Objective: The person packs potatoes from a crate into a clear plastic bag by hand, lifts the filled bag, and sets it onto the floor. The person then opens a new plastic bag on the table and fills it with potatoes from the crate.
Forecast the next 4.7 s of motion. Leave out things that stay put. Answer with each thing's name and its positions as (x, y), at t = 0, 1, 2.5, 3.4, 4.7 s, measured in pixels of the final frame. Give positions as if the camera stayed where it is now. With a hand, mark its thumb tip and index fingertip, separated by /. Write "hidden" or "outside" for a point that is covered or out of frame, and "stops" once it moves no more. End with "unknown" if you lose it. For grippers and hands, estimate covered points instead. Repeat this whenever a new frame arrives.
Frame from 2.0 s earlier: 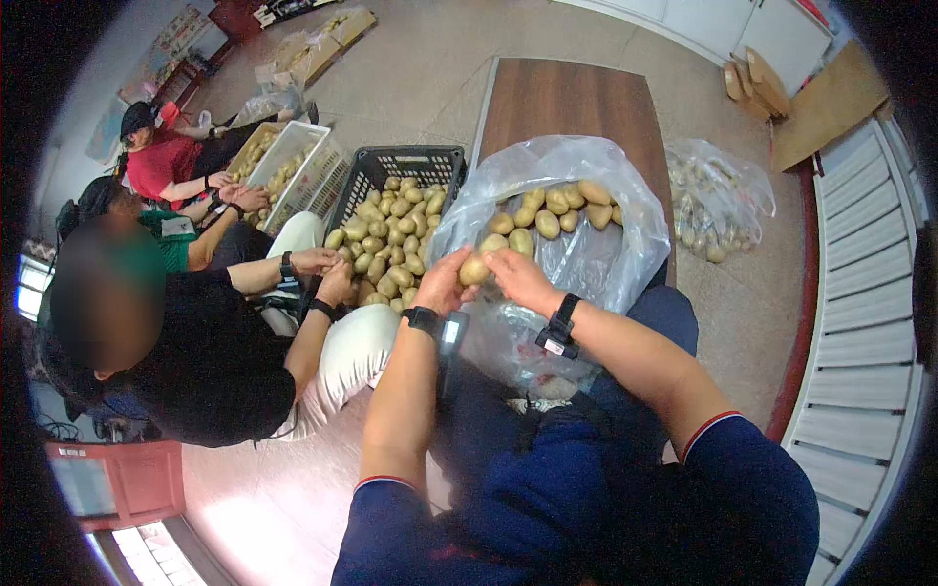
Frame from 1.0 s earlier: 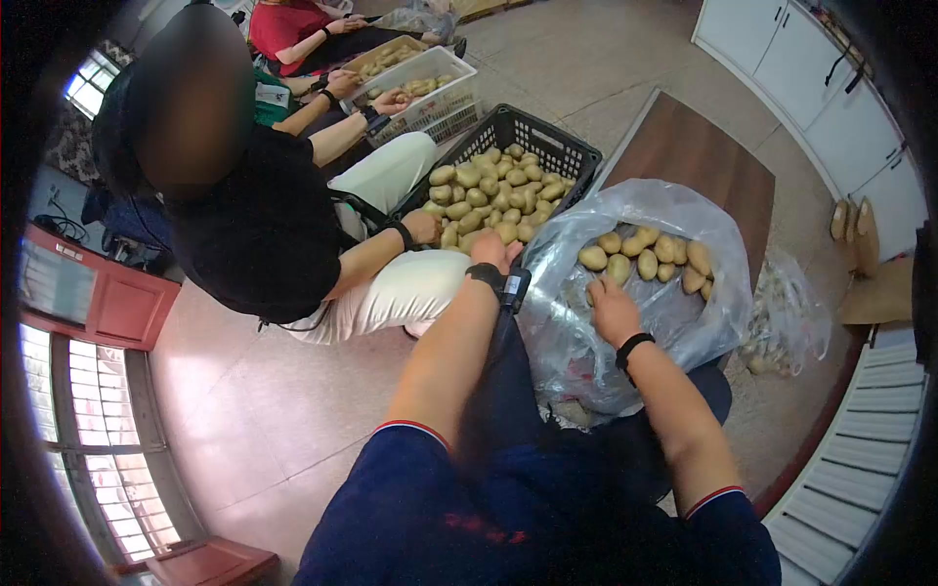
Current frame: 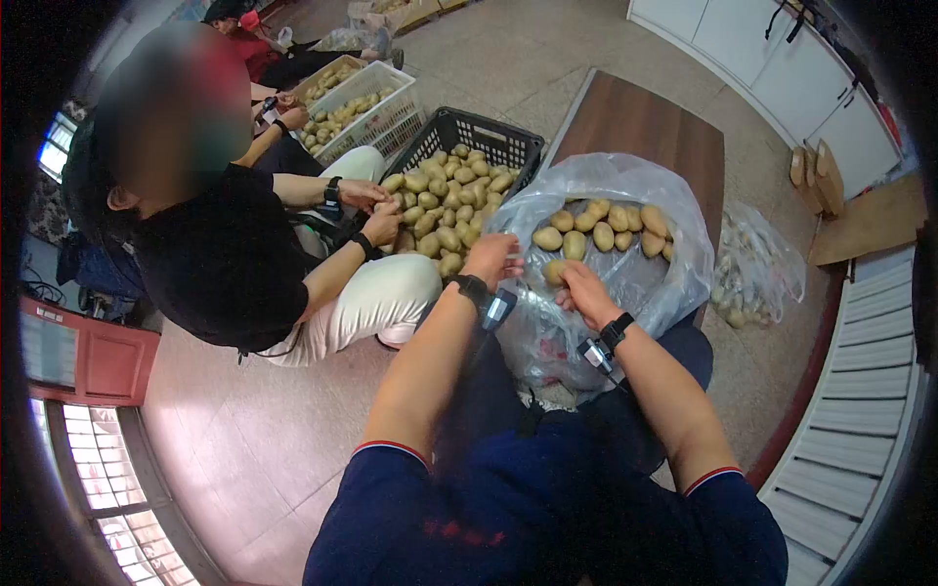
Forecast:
yellow potato: (557, 272) (474, 225) hidden hidden hidden
oval yellow potato: (575, 246) (549, 230) (565, 260) (522, 241) hidden
yellow potato: hidden hidden hidden (592, 259) (595, 282)
left hand: (515, 232)/(516, 236) (460, 208)/(468, 211) (456, 218)/(461, 222) (513, 214)/(527, 231) (468, 241)/(452, 239)
right hand: (564, 267)/(555, 265) (557, 246)/(557, 214) (570, 273)/(572, 249) (544, 239)/(547, 241) (590, 285)/(595, 267)

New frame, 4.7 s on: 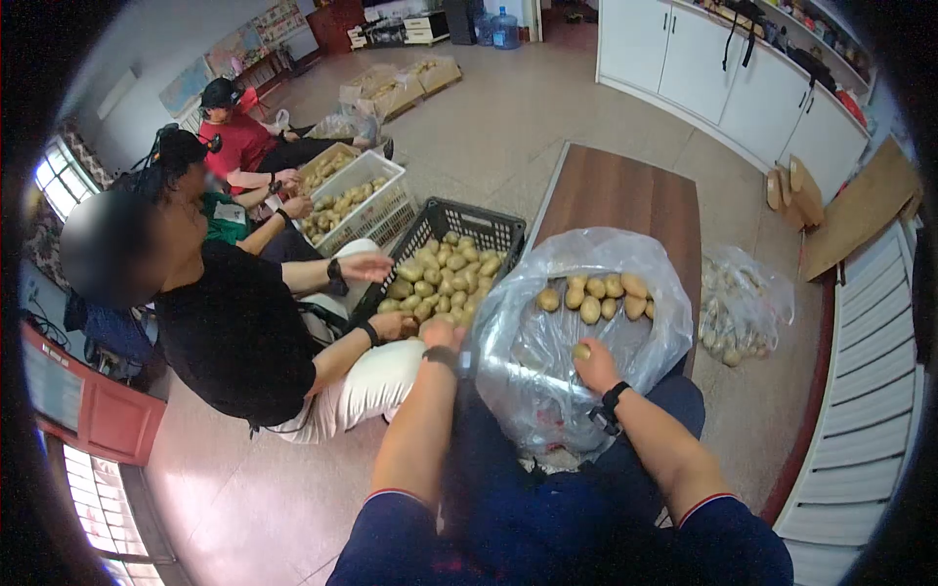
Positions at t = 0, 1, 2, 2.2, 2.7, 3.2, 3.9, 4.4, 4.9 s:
yellow potato: (582, 352) (502, 321) hidden hidden hidden hidden hidden hidden hidden
large yellow potato: hidden hidden hidden hidden hidden (616, 327) (595, 357) (525, 343) (490, 318)
left hand: (464, 326)/(449, 325) (498, 302)/(506, 310) (461, 322)/(443, 329) (446, 311)/(445, 312) (472, 298)/(474, 298) (496, 307)/(497, 307) (501, 316)/(505, 319) (521, 317)/(532, 328) (475, 300)/(489, 305)
right hand: (578, 354)/(582, 338) (533, 326)/(536, 316) (620, 295)/(631, 291) (616, 295)/(630, 289) (616, 314)/(631, 294) (606, 349)/(624, 324) (599, 347)/(593, 349) (533, 329)/(534, 342) (575, 337)/(582, 330)

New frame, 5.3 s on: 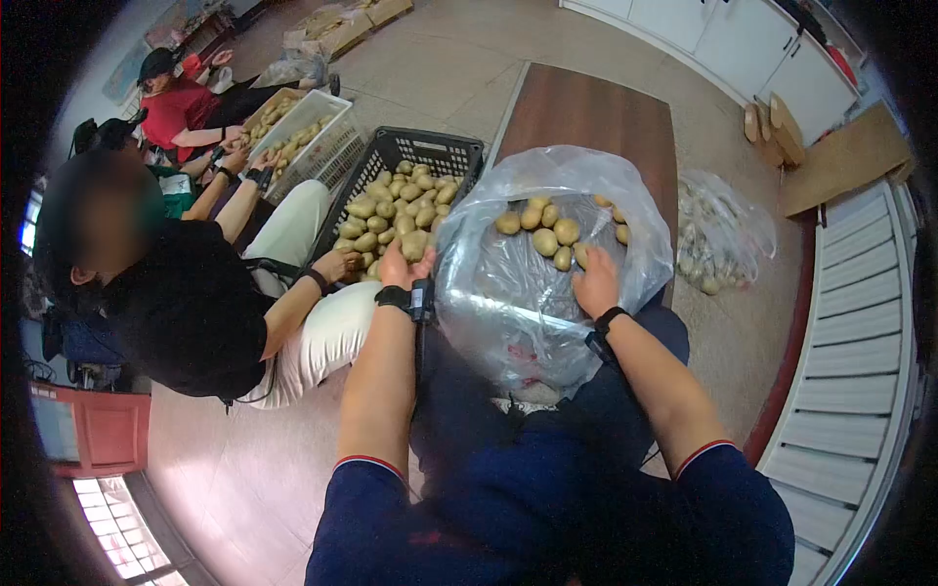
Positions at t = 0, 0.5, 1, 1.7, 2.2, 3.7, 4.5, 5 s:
long tan potato: (583, 255) (578, 259) (575, 273) (560, 290) (497, 270) hidden hidden hidden
left hand: (399, 232)/(416, 230) (388, 235)/(396, 235) (386, 237)/(392, 239) (462, 241)/(468, 244) (487, 247)/(494, 255) (400, 237)/(403, 236) (413, 232)/(415, 234) (414, 230)/(415, 232)
right hand: (578, 271)/(588, 243) (579, 271)/(581, 244) (575, 281)/(577, 260) (566, 281)/(555, 278) (509, 258)/(501, 268) (600, 222)/(611, 214) stops

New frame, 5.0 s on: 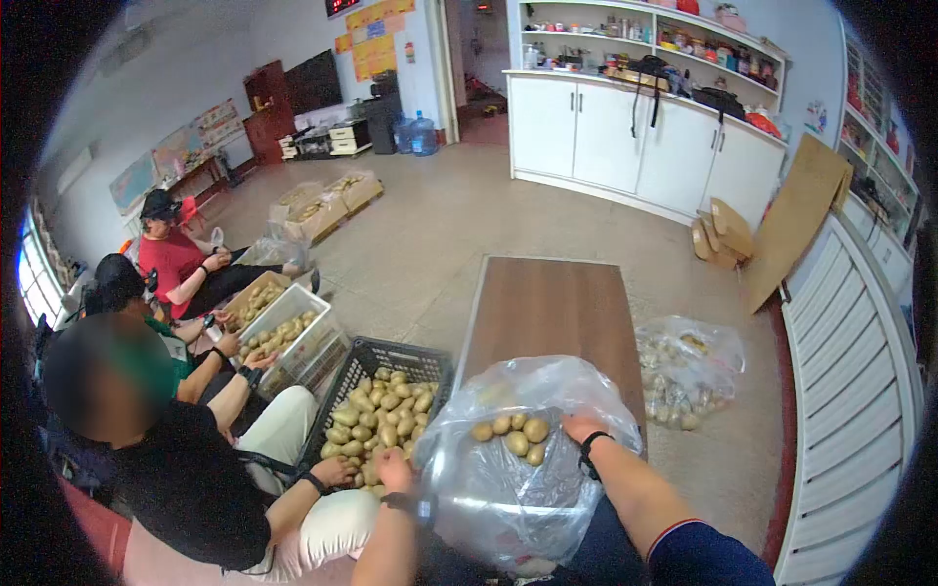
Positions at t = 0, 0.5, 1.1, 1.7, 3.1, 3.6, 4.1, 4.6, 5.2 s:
long yellow potato: hidden hidden hidden hidden (569, 455) (505, 474) (468, 478) (385, 457) (385, 439)
left hand: (395, 444)/(396, 445) (398, 442)/(398, 443) (400, 443)/(400, 442) (401, 446)/(400, 445) (410, 462)/(412, 457) (453, 465)/(458, 468) (454, 469)/(464, 468) (386, 460)/(379, 461) (378, 454)/(379, 454)
right hand: (563, 411)/(575, 407) (567, 401)/(575, 394) (558, 409)/(563, 404) (542, 445)/(557, 424) (555, 472)/(559, 450) (503, 478)/(504, 476) (490, 469)/(487, 481) (535, 482)/(538, 469) (539, 484)/(536, 467)

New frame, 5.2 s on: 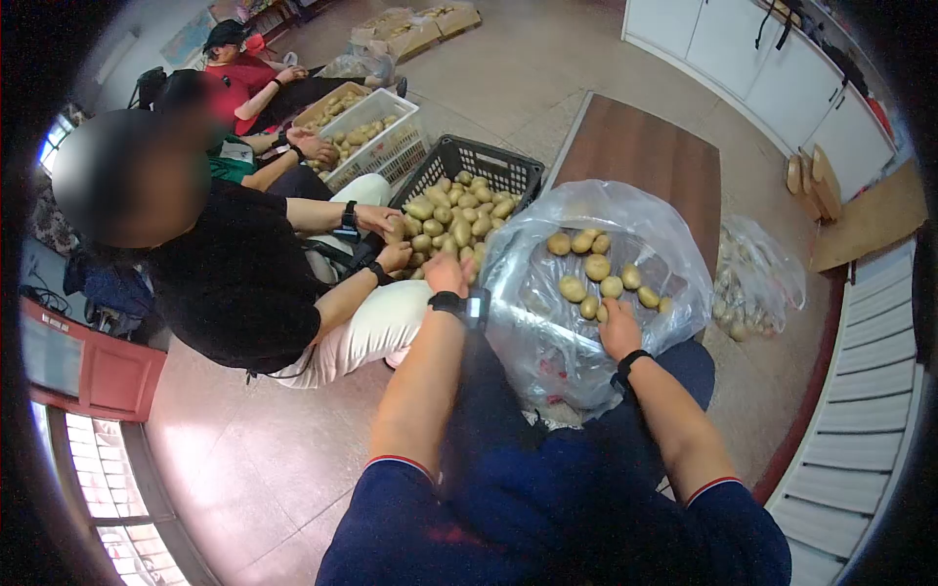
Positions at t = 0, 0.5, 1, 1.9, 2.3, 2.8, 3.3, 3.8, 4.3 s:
small yellow potato: (602, 312) (588, 301) (524, 276) hidden hidden hidden hidden hidden hidden
oval yellow potato: (573, 289) (573, 289) (572, 289) (570, 290) (585, 295) (582, 281) (529, 281) (473, 255) hidden
left hand: (450, 246)/(451, 247) (511, 255)/(513, 255) (519, 253)/(531, 261) (452, 242)/(449, 244) (452, 244)/(454, 245) (494, 244)/(498, 246) (528, 259)/(535, 267) (460, 236)/(475, 242) (438, 247)/(446, 246)
right hand: (605, 317)/(606, 298) (589, 280)/(585, 292) (547, 279)/(549, 273) (581, 302)/(574, 284) (588, 308)/(585, 294) (580, 288)/(587, 266) (540, 274)/(545, 269) (596, 319)/(597, 300) (598, 318)/(601, 298)

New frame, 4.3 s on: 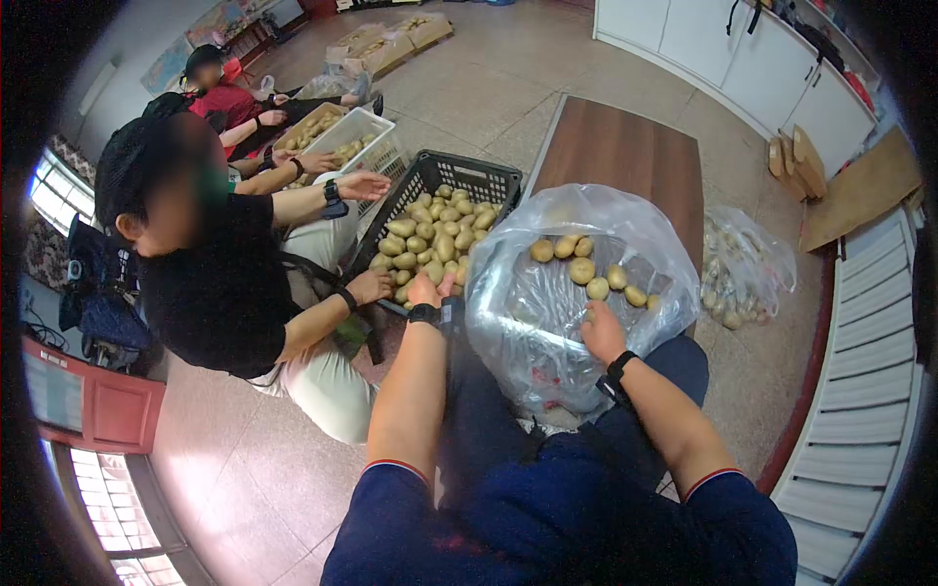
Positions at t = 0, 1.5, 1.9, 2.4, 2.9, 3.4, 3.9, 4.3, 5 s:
small yellow potato: (589, 311) (454, 273) hidden hidden hidden hidden hidden hidden hidden
round yellow potato: (582, 271) (579, 270) (572, 271) (559, 296) (552, 321) (560, 312) (510, 285) (480, 274) (446, 275)
round yellow potato: (596, 289) (596, 289) (596, 289) (596, 289) (596, 289) (596, 289) (596, 289) (589, 295) (578, 306)
left hand: (422, 263)/(429, 261) (445, 257)/(456, 260) (435, 265)/(436, 261) (433, 272)/(432, 276) (457, 266)/(456, 267) (473, 264)/(476, 265) (498, 264)/(506, 272) (468, 251)/(481, 260) (437, 256)/(447, 260)
right hand: (586, 321)/(588, 301) (575, 283)/(580, 258) (577, 290)/(577, 264) (568, 307)/(563, 284) (558, 325)/(556, 307) (560, 320)/(562, 304) (510, 285)/(513, 288) (578, 282)/(587, 262) (579, 313)/(580, 290)

